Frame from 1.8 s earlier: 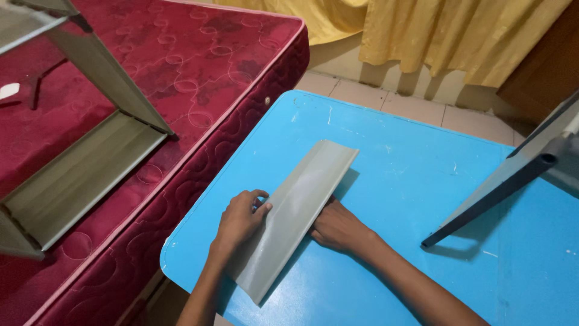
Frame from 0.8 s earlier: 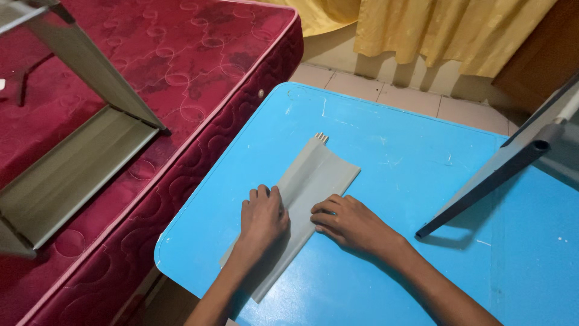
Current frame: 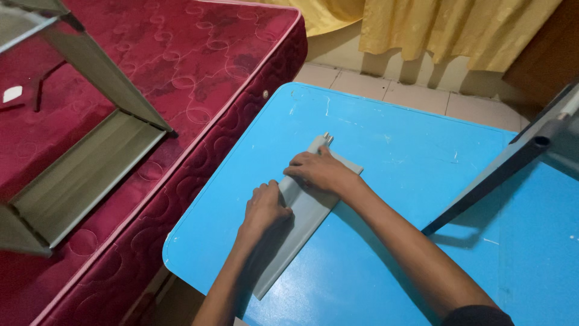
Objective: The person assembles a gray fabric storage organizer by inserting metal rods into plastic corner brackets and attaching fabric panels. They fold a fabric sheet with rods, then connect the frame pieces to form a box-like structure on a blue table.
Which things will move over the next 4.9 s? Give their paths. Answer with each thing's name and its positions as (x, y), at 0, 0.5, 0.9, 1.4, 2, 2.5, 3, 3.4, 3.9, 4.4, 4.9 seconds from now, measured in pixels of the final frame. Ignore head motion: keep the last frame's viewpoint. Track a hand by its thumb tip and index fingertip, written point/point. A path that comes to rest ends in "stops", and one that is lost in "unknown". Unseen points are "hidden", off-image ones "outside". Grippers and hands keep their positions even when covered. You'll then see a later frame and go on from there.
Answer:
gray fabric sheet bundled with metal rods: (294, 206) (285, 206) (282, 204) (272, 185) (258, 206) (269, 236) (261, 227) (252, 220) (245, 207) (240, 200) (235, 200)
left hand: (288, 213)/(275, 193) (283, 211)/(276, 197) (273, 208)/(273, 197) (257, 191)/(249, 180) (234, 223)/(238, 213) (270, 264)/(252, 250) (259, 253)/(255, 233) (265, 247)/(258, 219) (254, 229)/(254, 210) stops
right hand: (305, 181)/(288, 173) (308, 192)/(296, 181) (306, 191)/(298, 183) (314, 162)/(310, 160) (316, 204)/(305, 196) (321, 242)/(315, 226) (311, 230)/(297, 204) (302, 211)/(295, 194) (310, 188)/(309, 166) (307, 150)/(309, 139) (302, 153)/(308, 140)

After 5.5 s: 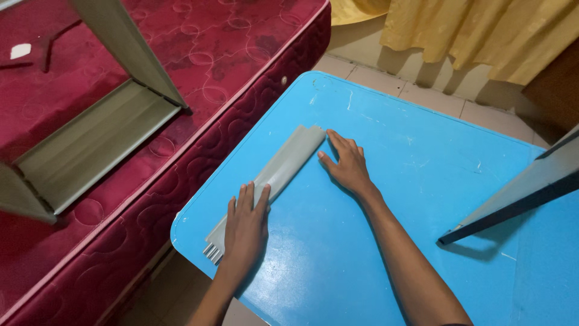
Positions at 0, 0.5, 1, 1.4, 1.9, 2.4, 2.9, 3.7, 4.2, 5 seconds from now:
gray fabric sheet bundled with metal rods: (269, 186) (262, 147) (273, 120) (280, 113) (291, 130) stops
dark plastic bracket bar: (519, 206) (519, 206) (519, 206) (519, 206) (519, 206) (519, 206) (519, 206) (542, 248) (525, 282) (526, 297)
gray fabric organizer side panel with rods: (545, 170) (545, 170) (545, 170) (545, 170) (545, 170) (545, 170) (545, 170) outside outside outside
left hand: (267, 206)/(267, 186) (264, 165)/(259, 145) (272, 138)/(263, 120) (280, 129)/(270, 112) (301, 134)/(298, 117) (330, 178)/(329, 165) (384, 239)/(380, 199) (472, 285)/(466, 268) outside/(454, 305) (494, 272)/(489, 272)
right hand: (320, 155)/(330, 131) (323, 152)/(322, 145) (323, 154)/(322, 149) (324, 155)/(321, 152) (318, 170)/(320, 153) (332, 249)/(339, 220) (438, 273)/(433, 268) (490, 266)/(480, 245) (492, 271)/(489, 264) outside

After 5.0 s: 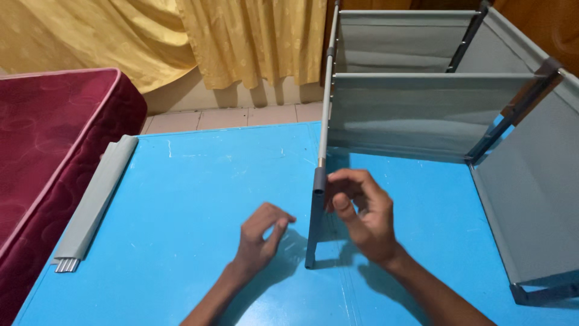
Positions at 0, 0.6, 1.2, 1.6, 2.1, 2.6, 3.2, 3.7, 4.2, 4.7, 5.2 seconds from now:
dark plastic bracket bar: (315, 222) (314, 226) (314, 227) (314, 225) (316, 223) (317, 224) (316, 222) (319, 223) (317, 224) (300, 239) (310, 232)
gray fabric organizer side panel with rods: (324, 140) (325, 134) (324, 135) (325, 134) (323, 133) (325, 133) (322, 130) (322, 128) (321, 126) (315, 125) (314, 131)
left hand: (287, 219)/(291, 220) (315, 180)/(334, 160) (320, 158)/(328, 158) (320, 161)/(333, 149) (322, 165)/(331, 151) (322, 159)/(330, 152) (329, 165)/(327, 160) (336, 163)/(330, 158) (332, 158)/(325, 158) (322, 151)/(322, 150) (324, 157)/(317, 141)
right hand: (333, 200)/(329, 181) (309, 217)/(319, 170) (295, 218)/(324, 171) (305, 199)/(327, 165) (310, 194)/(327, 167) (308, 200)/(330, 169) (308, 204)/(316, 198) (308, 197)/(335, 211) (306, 198)/(330, 212) (281, 242)/(294, 238) (293, 213)/(322, 216)

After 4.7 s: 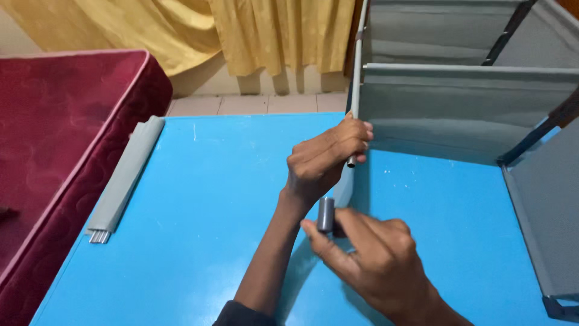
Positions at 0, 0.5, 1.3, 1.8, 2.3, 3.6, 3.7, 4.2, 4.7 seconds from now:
dark plastic bracket bar: (326, 235) (337, 229) (333, 223) (341, 222) (353, 221) (415, 223) (418, 231) (425, 232) (422, 229)
gray fabric organizer side panel with rods: (353, 122) (351, 128) (347, 154) (346, 155) (343, 158) (351, 166) stops
left hand: (361, 149)/(361, 147) (361, 155)/(357, 138) (324, 238)/(320, 233) (329, 240)/(319, 241) (331, 241)/(319, 240) (331, 235)/(328, 242) (330, 233)/(329, 241) (336, 234)/(334, 244) (334, 236)/(338, 242)
right hand: (313, 236)/(327, 233) (327, 208)/(355, 214) (321, 269)/(328, 256) (321, 267)/(329, 266) (325, 267)/(333, 265) (343, 250)/(338, 244) (345, 250)/(339, 245) (348, 261)/(343, 251) (349, 258)/(343, 250)

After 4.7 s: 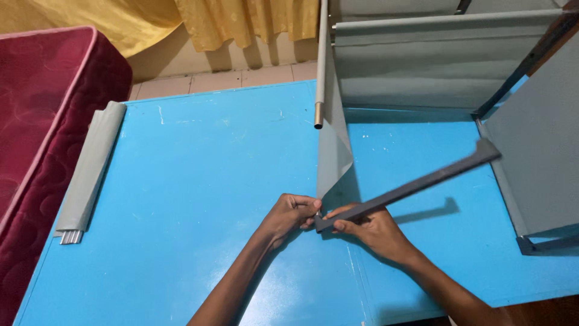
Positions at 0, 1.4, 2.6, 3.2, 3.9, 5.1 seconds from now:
dark plastic bracket bar: (407, 189) (409, 211) (406, 209) (420, 225) (404, 193) (305, 206)
left hand: (320, 205)/(324, 211) (320, 206)/(319, 187) (322, 207)/(328, 201) (322, 207)/(327, 204) (326, 209)/(327, 207) (322, 225)/(323, 212)
right hand: (336, 225)/(329, 218) (339, 231)/(333, 220) (345, 220)/(349, 216) (340, 228)/(351, 229) (345, 213)/(347, 209) (329, 249)/(331, 240)

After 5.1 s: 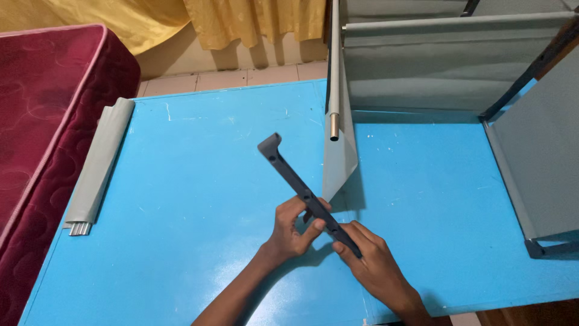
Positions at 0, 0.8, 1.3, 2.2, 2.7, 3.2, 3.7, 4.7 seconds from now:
dark plastic bracket bar: (309, 198) (269, 178) (234, 176) (237, 184) stops
gray fabric organizer side panel with rods: (342, 134) (334, 129) (328, 123) (325, 122) (322, 123) (329, 123) (324, 126) (327, 128)
left hand: (325, 219)/(326, 207) (269, 172)/(280, 190) (239, 166)/(236, 182) (242, 174)/(234, 169) (275, 175)/(274, 171) (335, 224)/(318, 204) (332, 222)/(316, 205) (326, 224)/(312, 220)
right hand: (331, 244)/(333, 236) (322, 158)/(352, 122) (314, 133)/(322, 106) (315, 157)/(320, 96) (335, 138)/(324, 89) (335, 126)/(314, 103) (328, 131)/(315, 95) (336, 122)/(327, 84)

